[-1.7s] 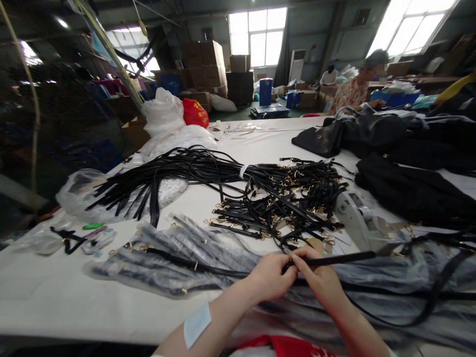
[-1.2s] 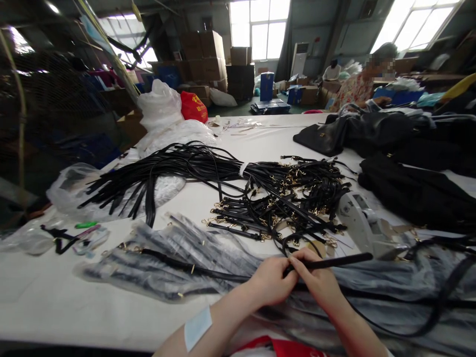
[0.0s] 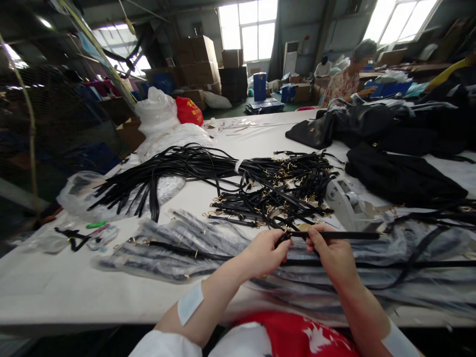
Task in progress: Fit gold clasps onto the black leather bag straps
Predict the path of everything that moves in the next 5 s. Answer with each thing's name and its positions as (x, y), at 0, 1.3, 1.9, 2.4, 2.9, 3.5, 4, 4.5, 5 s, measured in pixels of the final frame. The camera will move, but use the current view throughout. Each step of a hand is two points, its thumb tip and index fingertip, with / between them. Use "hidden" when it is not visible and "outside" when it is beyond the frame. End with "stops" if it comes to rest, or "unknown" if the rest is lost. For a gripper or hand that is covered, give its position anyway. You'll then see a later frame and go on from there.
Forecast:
black leather strap with gold buckle and clasp: (299, 235) (305, 238) (307, 244) (315, 244) (307, 241) (304, 243) (306, 242) (309, 246) (306, 240)
left hand: (291, 243)/(290, 254) (297, 239)/(296, 254) (302, 239)/(303, 259) (310, 254)/(308, 240) (313, 249)/(305, 239) (318, 256)/(316, 242) (319, 252)/(316, 240) (303, 235)/(317, 238) (312, 248)/(310, 233)
right hand: (308, 229)/(307, 235) (318, 236)/(310, 238) (316, 239)/(304, 243) (376, 225)/(345, 207) (323, 233)/(328, 257) (317, 240)/(315, 259) (322, 236)/(318, 246) (304, 248)/(307, 247) (310, 249)/(317, 248)

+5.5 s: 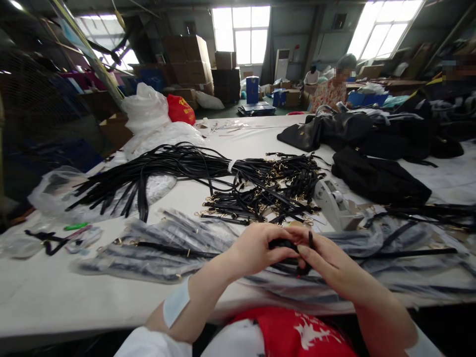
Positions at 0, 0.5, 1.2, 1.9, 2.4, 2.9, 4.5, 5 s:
black leather strap with gold buckle and clasp: (293, 247) (290, 240) (289, 245) (299, 244) (301, 243) (304, 248) (296, 251) (299, 257)
left hand: (295, 252)/(298, 242) (290, 245)/(285, 232) (301, 255)/(293, 245) (314, 259)/(309, 246) (320, 257)/(313, 247) (311, 260)/(310, 245) (297, 255)/(297, 247) unknown
right hand: (298, 250)/(285, 232) (300, 239)/(307, 257) (295, 241)/(305, 259) (308, 244)/(320, 263) (311, 244)/(318, 263) (311, 250)/(315, 265) (309, 256)/(312, 268) (308, 267)/(302, 270)

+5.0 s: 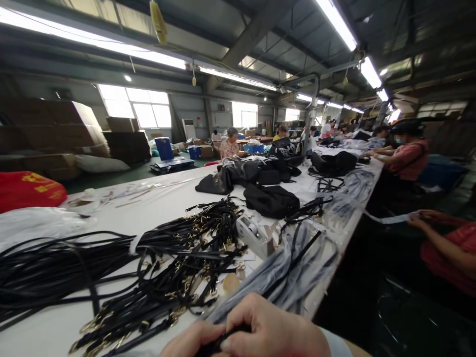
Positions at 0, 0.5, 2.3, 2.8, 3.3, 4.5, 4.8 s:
black leather strap with gold buckle and clasp: (222, 339) outside outside outside stops
long black leather strap: hidden hidden hidden (214, 337) (212, 349) (227, 331) (230, 331)
right hand: (227, 350)/outside (268, 280)/(268, 272) (289, 207)/(301, 210) (216, 316)/(220, 325) outside (234, 332)/(236, 331) (241, 329)/(242, 323)

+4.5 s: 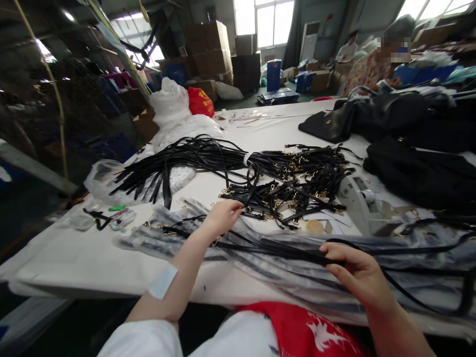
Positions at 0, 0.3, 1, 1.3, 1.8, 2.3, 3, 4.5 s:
long black leather strap: (316, 258) (319, 260) (306, 217) (301, 225) (292, 229) (336, 228) (331, 231) (342, 230)
short black strap with gold clasp: hidden (263, 214) (267, 204) (262, 213) (291, 235) (304, 229) (301, 231) (303, 235)
left hand: (239, 211)/(241, 209) (266, 219)/(263, 216) (271, 204)/(274, 212) (266, 194)/(268, 215) (315, 236)/(303, 246) (311, 237)/(310, 240) (310, 234)/(305, 240) (321, 244)/(313, 237)
right hand: (325, 264)/(326, 265) (332, 268)/(333, 265) (323, 232)/(318, 236) (323, 236)/(319, 240) (314, 232)/(303, 232) (363, 227)/(333, 221) (348, 230)/(338, 225) (381, 238)/(352, 244)

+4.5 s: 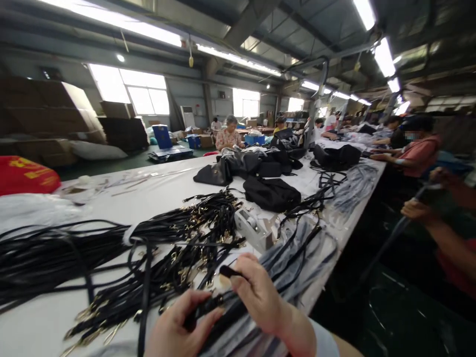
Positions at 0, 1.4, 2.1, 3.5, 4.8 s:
long black leather strap: (227, 278) (225, 308) (231, 296) (226, 304) (225, 308)
short black strap with gold clasp: (202, 309) (201, 328) (204, 326) (183, 336) (185, 329)
left hand: (220, 306)/(214, 302) (233, 322)/(223, 313) (209, 305)/(221, 292) (198, 349)/(200, 340) (210, 335)/(208, 317)
right hand: (238, 274)/(233, 289) (221, 303)/(227, 316) (219, 317)/(218, 308) (216, 310)/(238, 322) (215, 321)/(228, 340)

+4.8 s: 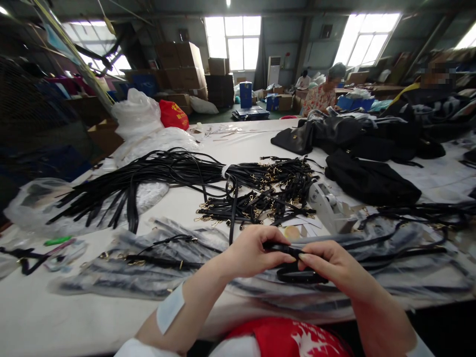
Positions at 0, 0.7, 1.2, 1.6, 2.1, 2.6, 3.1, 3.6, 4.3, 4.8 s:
long black leather strap: (293, 253) (293, 263) (295, 257) (298, 256) (296, 250) (290, 249) (256, 259) stops
short black strap with gold clasp: (273, 246) (278, 254) (282, 254) (281, 252) (278, 247) (274, 249) (190, 254) stops
long black leather strap: (233, 216) (233, 216) (233, 216) (233, 216) (233, 216) (233, 216) (233, 216) (228, 221) (253, 213) (296, 231)
left hand: (294, 262)/(291, 250) (301, 265)/(295, 260) (303, 268)/(301, 257) (302, 266)/(298, 253) (296, 260)/(293, 249) (287, 259)/(283, 248) (187, 205)/(186, 207) (234, 227)/(228, 228) (257, 206)/(248, 203) (236, 232)/(224, 244)
right hand: (298, 256)/(301, 275) (295, 265)/(308, 279) (299, 258)/(314, 275) (300, 252)/(306, 272) (297, 252)/(305, 269) (288, 252)/(296, 268) (302, 226)/(303, 232) (259, 240)/(259, 245) (268, 234)/(266, 246) (357, 234)/(369, 245)

